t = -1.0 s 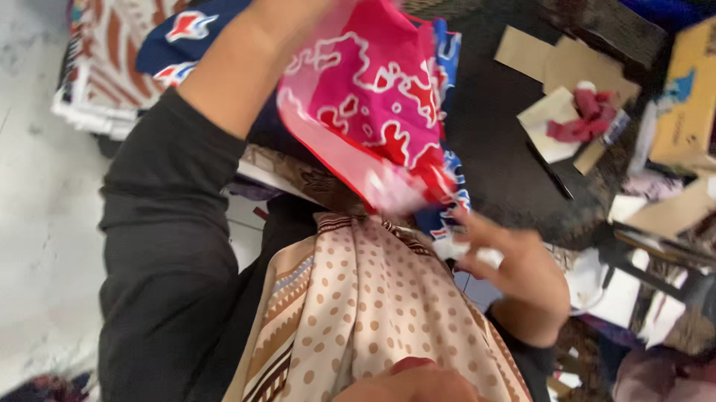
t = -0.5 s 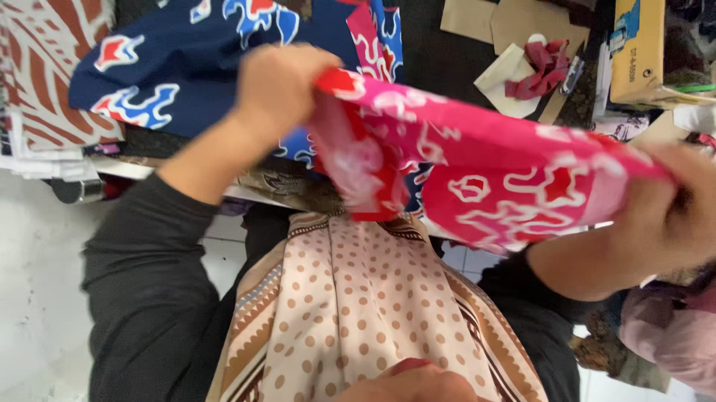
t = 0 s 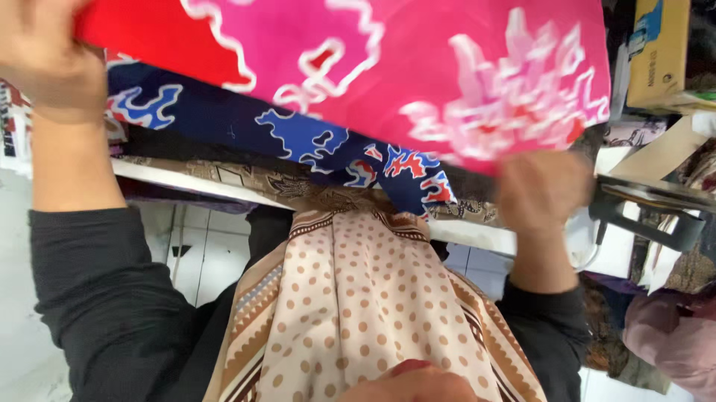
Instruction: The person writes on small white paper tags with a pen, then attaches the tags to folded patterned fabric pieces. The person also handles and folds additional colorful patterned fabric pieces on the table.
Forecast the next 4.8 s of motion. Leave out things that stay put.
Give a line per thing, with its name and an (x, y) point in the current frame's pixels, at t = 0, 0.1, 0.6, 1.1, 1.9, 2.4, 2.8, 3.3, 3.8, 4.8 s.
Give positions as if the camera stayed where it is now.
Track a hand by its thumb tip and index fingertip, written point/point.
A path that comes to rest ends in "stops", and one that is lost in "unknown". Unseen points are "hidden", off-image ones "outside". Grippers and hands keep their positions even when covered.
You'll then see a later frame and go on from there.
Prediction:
large red and pink patterned fabric piece: (352, 73) (333, 79) (280, 82) (282, 68) (284, 65) (366, 12) outside outside stops
large navy patterned fabric piece: (241, 125) (241, 125) (241, 125) (241, 125) (417, 141) (493, 28) outside (450, 51) stops
left hand: (86, 33)/(95, 25) (102, 55)/(112, 49) (281, 157)/(275, 121) (350, 164)/(370, 150) (352, 127)/(352, 98) (200, 25)/(213, 14) unknown
right hand: (511, 162)/(507, 160) (448, 182)/(445, 172) (396, 202)/(407, 185) (388, 198)/(407, 175) (466, 136)/(475, 130) (605, 18)/(615, 13) (606, 13)/outside (440, 119)/(450, 107) (425, 100)/(445, 72) (432, 82)/(448, 63)

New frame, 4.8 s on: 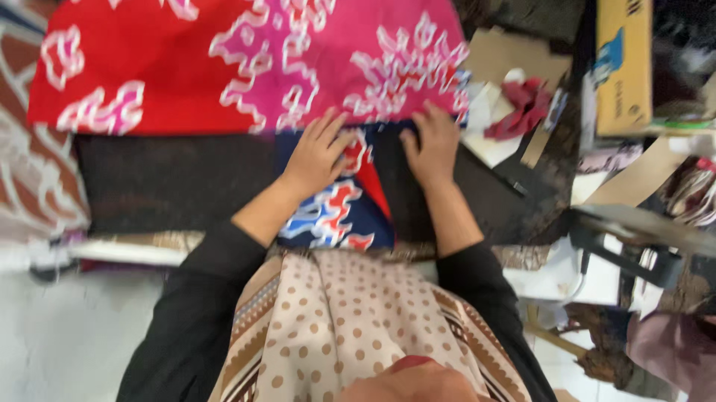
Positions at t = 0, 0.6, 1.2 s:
small folded navy and pink fabric bundle: (338, 195) (313, 206) (327, 167)
left hand: (356, 167)/(356, 134) (248, 209)/(261, 195) (192, 154)/(206, 138)
right hand: (403, 132)/(416, 114) (385, 233)/(386, 182) (467, 128)/(451, 127)

